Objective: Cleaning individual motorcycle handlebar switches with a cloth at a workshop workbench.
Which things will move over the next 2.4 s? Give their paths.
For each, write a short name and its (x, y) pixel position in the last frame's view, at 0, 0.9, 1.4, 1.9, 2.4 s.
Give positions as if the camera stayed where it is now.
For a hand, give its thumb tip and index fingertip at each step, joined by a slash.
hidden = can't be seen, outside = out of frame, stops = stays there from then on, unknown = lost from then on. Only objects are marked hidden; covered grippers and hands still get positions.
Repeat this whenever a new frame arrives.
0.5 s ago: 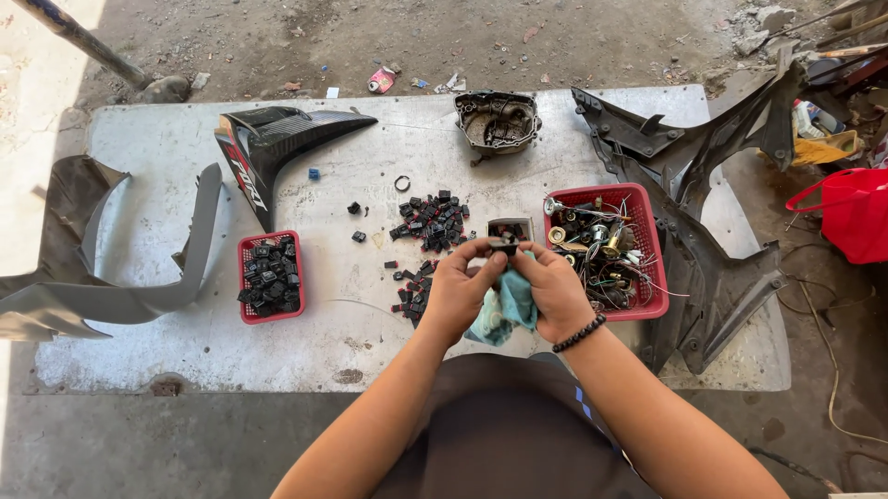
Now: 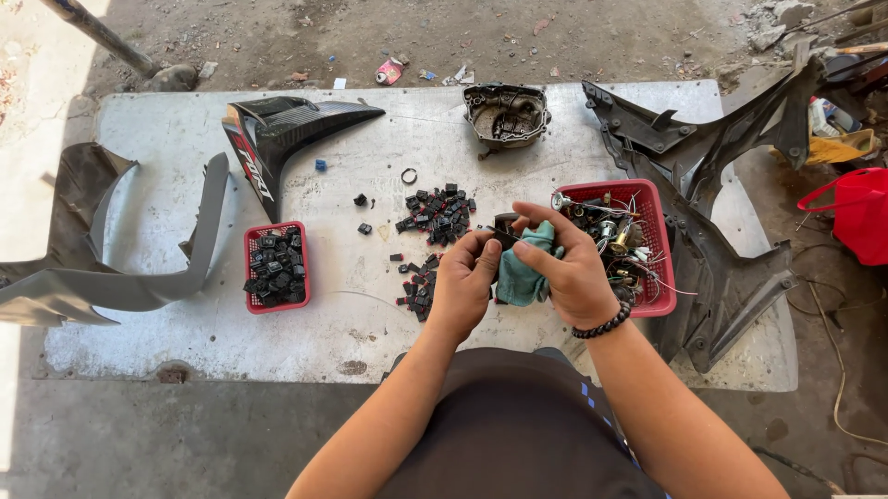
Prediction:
teal cleaning cloth: (524, 269) (521, 291) (540, 289) (525, 294) (546, 302)
small black handlebar switch: (502, 238) (511, 270) (519, 281) hidden hidden
left hand: (495, 242)/(505, 244) (509, 264)/(520, 273) (514, 275)/(530, 287) (507, 271)/(521, 279) (497, 258)/(504, 288)
right hand: (511, 249)/(518, 204) (511, 283)/(523, 275) (523, 263)/(514, 256) (519, 268)/(517, 254) (561, 263)/(559, 273)

